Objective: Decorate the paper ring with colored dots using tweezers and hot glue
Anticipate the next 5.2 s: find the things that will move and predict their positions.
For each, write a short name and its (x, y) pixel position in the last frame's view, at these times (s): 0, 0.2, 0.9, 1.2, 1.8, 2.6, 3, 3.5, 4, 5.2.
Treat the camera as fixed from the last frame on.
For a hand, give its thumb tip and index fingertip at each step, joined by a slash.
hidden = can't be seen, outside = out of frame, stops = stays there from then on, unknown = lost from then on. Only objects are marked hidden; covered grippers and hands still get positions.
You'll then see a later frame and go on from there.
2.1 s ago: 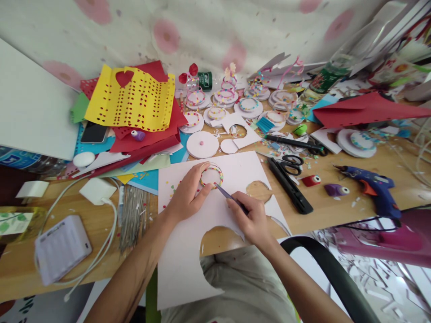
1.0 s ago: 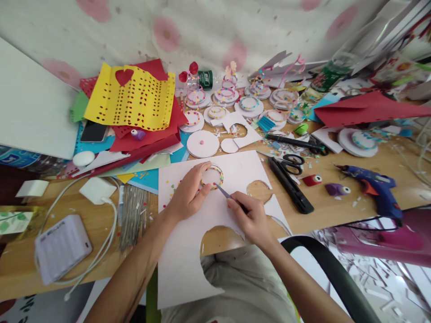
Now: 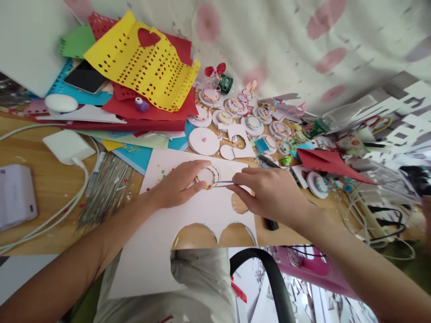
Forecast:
purple tweezers: (230, 184) (227, 184) (225, 186) (224, 186) (237, 187) (228, 189) (230, 188) (230, 188) (231, 186) (227, 175)
left hand: (206, 183)/(214, 165) (206, 183)/(213, 166) (207, 183)/(214, 167) (207, 183)/(214, 167) (209, 187)/(214, 168) (205, 190)/(214, 170) (205, 189)/(215, 171) (205, 190)/(216, 172) (205, 189)/(217, 172) (208, 196)/(215, 174)
right hand: (229, 184)/(241, 190) (225, 184)/(238, 188) (224, 184)/(238, 191) (223, 184)/(237, 191) (237, 188)/(247, 193) (228, 190)/(238, 194) (229, 189)/(237, 193) (230, 189)/(240, 195) (233, 184)/(245, 198) (218, 190)/(218, 179)

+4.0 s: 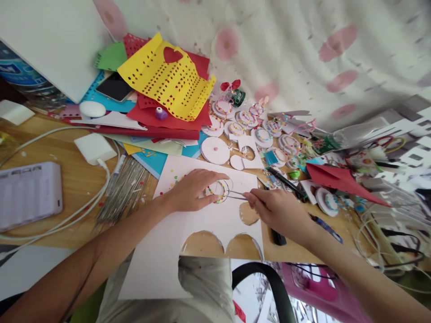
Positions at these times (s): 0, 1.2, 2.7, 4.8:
purple tweezers: (242, 196) (240, 184) (265, 217) (264, 206)
left hand: (217, 196)/(230, 181) (220, 203)/(227, 182) (156, 249)/(136, 278) unknown
right hand: (245, 193)/(256, 209) (231, 198)/(232, 188) (248, 221)/(252, 225) (258, 212)/(260, 223)

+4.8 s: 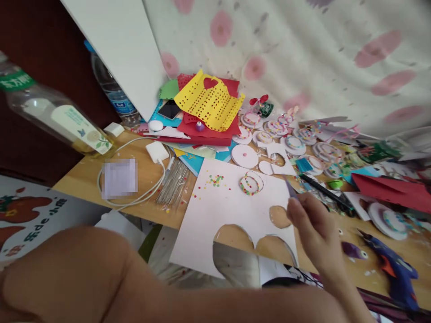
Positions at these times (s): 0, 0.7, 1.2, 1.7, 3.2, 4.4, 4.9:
purple tweezers: (294, 197) (239, 203) (236, 200) (229, 194) (265, 243) (189, 206) (202, 229)
green paper dot: hidden hidden hidden (219, 183) (233, 217) (190, 174) (213, 190)
right hand: (288, 201)/(290, 214) (236, 206)/(241, 215) (237, 198)/(238, 209) (231, 195)/(233, 206) (266, 246)/(258, 257) (366, 286)/(348, 280) (378, 257)/(398, 281)

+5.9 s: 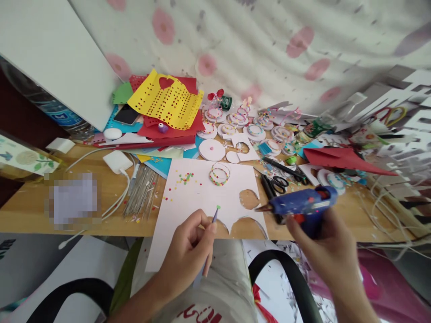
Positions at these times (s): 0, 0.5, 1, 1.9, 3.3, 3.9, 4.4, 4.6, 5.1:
purple tweezers: (207, 240) (207, 238) (209, 234) (208, 233) (210, 235) (210, 229) (213, 228) (215, 228) (221, 214)
blue hot glue gun: (303, 205) (271, 198) (272, 198) (270, 197) (278, 198) (265, 197) (367, 219) (363, 218) (352, 215)
green paper dot: (218, 207) (219, 205) (219, 203) (219, 203) (221, 203) (219, 198) (221, 196) (222, 197) (225, 181)
left hand: (219, 221)/(211, 240) (219, 218)/(212, 237) (222, 216)/(213, 235) (220, 215)/(211, 233) (221, 216)/(214, 235) (219, 209)/(217, 226) (219, 207)/(216, 225) (218, 209)/(217, 228) (225, 195)/(222, 210)
right hand: (287, 214)/(298, 212) (261, 209)/(272, 208) (262, 209)/(270, 200) (263, 209)/(269, 198) (264, 208)/(276, 205) (264, 207)/(271, 219) (369, 229)/(365, 242) unknown

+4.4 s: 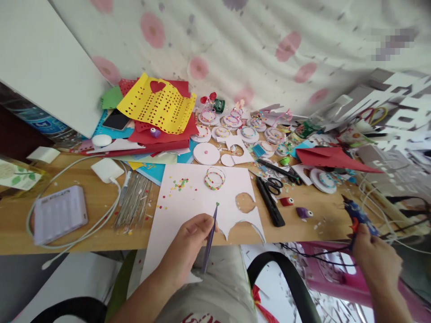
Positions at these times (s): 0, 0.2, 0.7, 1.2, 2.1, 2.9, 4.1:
purple tweezers: (210, 239) (211, 239) (218, 224) (223, 217) (225, 202) stops
blue hot glue gun: (359, 218) (354, 218) (340, 216) stops
green paper dot: (218, 204) (219, 205) (220, 189) (218, 188) stops
left hand: (215, 217)/(213, 235) (214, 218)/(214, 238) (221, 204)/(218, 219) (225, 203)/(224, 216) (209, 183)/(211, 184) stops

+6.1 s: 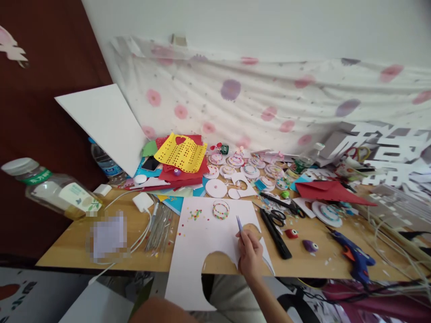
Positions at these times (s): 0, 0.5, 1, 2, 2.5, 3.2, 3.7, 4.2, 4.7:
purple tweezers: (240, 229) (224, 238) (214, 225) (245, 227) (240, 247) (240, 242) (247, 236) (247, 237) (220, 237)
orange paper dot: hidden hidden (206, 214) (220, 220) (221, 228) (223, 229) (230, 226) (230, 222) (221, 215)
right hand: (245, 232)/(236, 239) (221, 237)/(221, 241) (215, 221)/(214, 233) (243, 228)/(240, 231) (238, 243)/(234, 253) (237, 239)/(234, 247) (245, 232)/(240, 242) (256, 237)/(247, 246) (334, 246)/(390, 272)

